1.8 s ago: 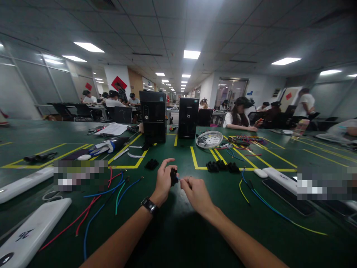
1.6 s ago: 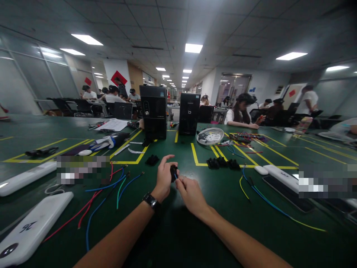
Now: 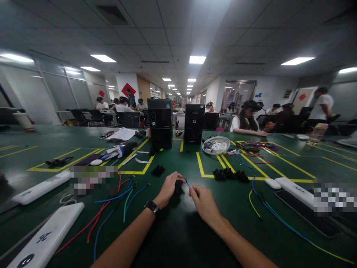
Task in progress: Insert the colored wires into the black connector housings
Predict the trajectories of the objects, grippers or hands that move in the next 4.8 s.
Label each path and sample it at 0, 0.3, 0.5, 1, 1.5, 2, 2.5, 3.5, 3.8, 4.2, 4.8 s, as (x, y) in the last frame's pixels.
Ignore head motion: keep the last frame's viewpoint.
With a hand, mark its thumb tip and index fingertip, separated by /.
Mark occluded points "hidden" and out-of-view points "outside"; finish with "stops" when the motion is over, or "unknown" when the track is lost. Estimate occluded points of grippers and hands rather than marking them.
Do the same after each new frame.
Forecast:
black connector housing: (178, 186) (180, 181) (180, 181) (171, 173) (166, 173) stops
black connector housing: (219, 175) (219, 175) (219, 175) (219, 175) (219, 175) (215, 177) (184, 184) stops
short blue wire: (188, 185) (187, 187) (187, 188) (171, 193) (154, 198) (135, 203) stops
short yellow-green wire: (250, 200) (250, 200) (250, 200) (250, 200) (248, 197) (246, 195) (190, 183) (191, 188) (191, 189) (190, 191) (186, 194)
left hand: (177, 171)/(181, 177) (183, 167)/(182, 175) (184, 172)/(184, 171) (171, 176)/(175, 170) (194, 176)/(197, 162) (220, 184)/(216, 173) (193, 194)/(185, 173) (187, 185)/(188, 176) (187, 184)/(188, 177) (187, 183)/(188, 177) (186, 180)/(188, 177)

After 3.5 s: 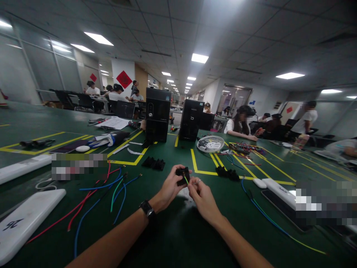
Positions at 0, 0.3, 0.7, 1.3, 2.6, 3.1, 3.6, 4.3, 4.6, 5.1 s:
short yellow-green wire: (186, 180) (186, 182) (185, 183) (183, 185) (181, 186) (184, 184) stops
left hand: (183, 177)/(183, 169) (183, 176)/(184, 169) (183, 175)/(184, 170) (182, 172)/(183, 170) (175, 166)/(181, 163) (178, 167)/(185, 167) stops
right hand: (189, 184)/(189, 188) (187, 186)/(187, 189) (186, 187)/(186, 191) (184, 190)/(185, 192) (182, 191)/(180, 193) (186, 189)/(185, 200) (187, 188)/(185, 201) (182, 191)/(181, 203) (187, 186)/(185, 200) (186, 186)/(186, 200)

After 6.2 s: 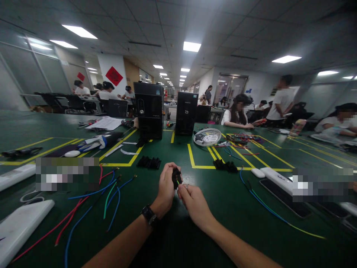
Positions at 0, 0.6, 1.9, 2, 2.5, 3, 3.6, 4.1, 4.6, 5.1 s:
black connector housing: (176, 178) (177, 178) (173, 160) (174, 163) (166, 164) stops
black connector housing: (219, 165) (219, 165) (219, 165) (219, 165) (219, 165) (219, 165) (208, 171) (181, 173) stops
short yellow-green wire: (178, 183) (181, 181) (186, 176) (185, 176) (142, 196) (129, 196) stops
long yellow-green wire: (281, 218) (281, 218) (281, 218) (281, 218) (281, 218) (281, 218) (270, 204) (185, 180) (184, 184) (185, 187)
left hand: (173, 168)/(177, 168) (174, 168)/(176, 168) (179, 163)/(178, 159) (177, 168)/(179, 160) (168, 148)/(172, 140) (217, 167)/(215, 156) (216, 182)/(208, 164) (180, 179)/(179, 164) (181, 178)/(181, 165) (183, 174)/(182, 165)
right hand: (181, 185)/(182, 199) (182, 183)/(182, 196) (188, 177)/(186, 189) (186, 178)/(184, 188) (148, 182)/(141, 190) (246, 184)/(246, 185) (244, 169)/(241, 168) (188, 179)/(186, 179) (188, 182)/(188, 180) (187, 185)/(186, 185)

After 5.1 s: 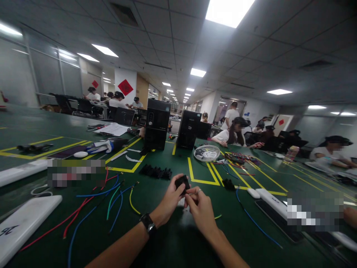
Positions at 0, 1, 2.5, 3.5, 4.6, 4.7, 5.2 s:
black connector housing: (182, 185) (181, 185) (180, 186) (179, 196) (179, 176) stops
long yellow-green wire: (187, 194) (183, 197) (184, 189) (182, 188) (186, 184) (181, 188) (144, 208)
left hand: (185, 183)/(184, 175) (184, 183)/(182, 175) (176, 175)/(179, 173) (177, 176)/(180, 184) (181, 179)/(184, 173) (178, 176)/(183, 168) (195, 155)/(197, 149)
right hand: (187, 194)/(187, 195) (184, 198)/(183, 195) (184, 193)/(184, 207) (186, 193)/(185, 205) (194, 187)/(189, 195) (189, 191)/(184, 199) (172, 190)/(172, 190)

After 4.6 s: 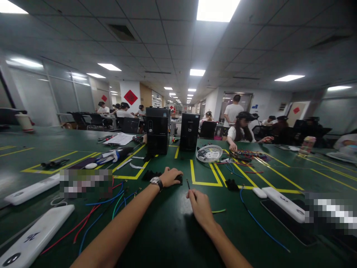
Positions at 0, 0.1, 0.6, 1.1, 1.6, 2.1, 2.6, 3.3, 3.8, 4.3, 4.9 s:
black connector housing: (231, 185) (231, 185) (231, 185) (232, 185) (209, 196) (171, 184) (173, 186) (173, 186) (172, 188) stops
long yellow-green wire: (189, 187) (184, 191) (150, 214) (144, 214) stops
long blue wire: (255, 220) (255, 220) (255, 220) (257, 222) (273, 216) (179, 185) (179, 188) (179, 192) (177, 195) (175, 195) (171, 199)
left hand: (180, 183)/(184, 176) (177, 180)/(181, 172) (189, 159)/(191, 153) (235, 190)/(229, 180) (215, 204)/(207, 189) (177, 192)/(172, 179) (175, 194)/(175, 179) (175, 193)/(175, 178) (175, 188)/(176, 181) (172, 185)/(173, 179) (172, 185)/(174, 178)
right hand: (190, 190)/(186, 198) (186, 195)/(182, 203) (169, 195)/(170, 194) (241, 192)/(244, 191) (233, 185)/(232, 186) (180, 186)/(179, 194) (180, 193)/(179, 199) (180, 193)/(178, 199) (178, 196)/(176, 203) (177, 198)/(173, 208) (172, 202)/(168, 213)

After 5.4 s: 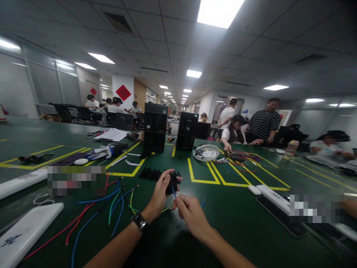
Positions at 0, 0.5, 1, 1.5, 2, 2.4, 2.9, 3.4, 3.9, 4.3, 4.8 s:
black connector housing: (172, 183) (172, 186) (172, 188) (171, 187) (168, 189) (169, 189) (171, 189) (172, 190) (165, 185) (189, 185) (193, 182)
long blue wire: (174, 193) (176, 191) (176, 192) (176, 190) (172, 194) (172, 194) (174, 194) (175, 195) (174, 196) (204, 171) (206, 172)
left hand: (171, 175)/(174, 171) (169, 175)/(177, 179) (170, 177)/(175, 178) (168, 177)/(174, 175) (169, 180)/(172, 177) (169, 180)/(172, 176) (170, 180)/(173, 176) (170, 178)/(173, 175) (162, 176)/(165, 175) (188, 172)/(190, 177) (194, 167)/(195, 171)
right hand: (176, 198)/(172, 210) (180, 195)/(179, 210) (181, 194)/(180, 207) (180, 194)/(178, 206) (177, 200)/(174, 206) (175, 200)/(172, 209) (178, 198)/(175, 209) (178, 198)/(175, 210) (178, 199)/(176, 212) (201, 179)/(199, 188) (206, 177)/(202, 185)

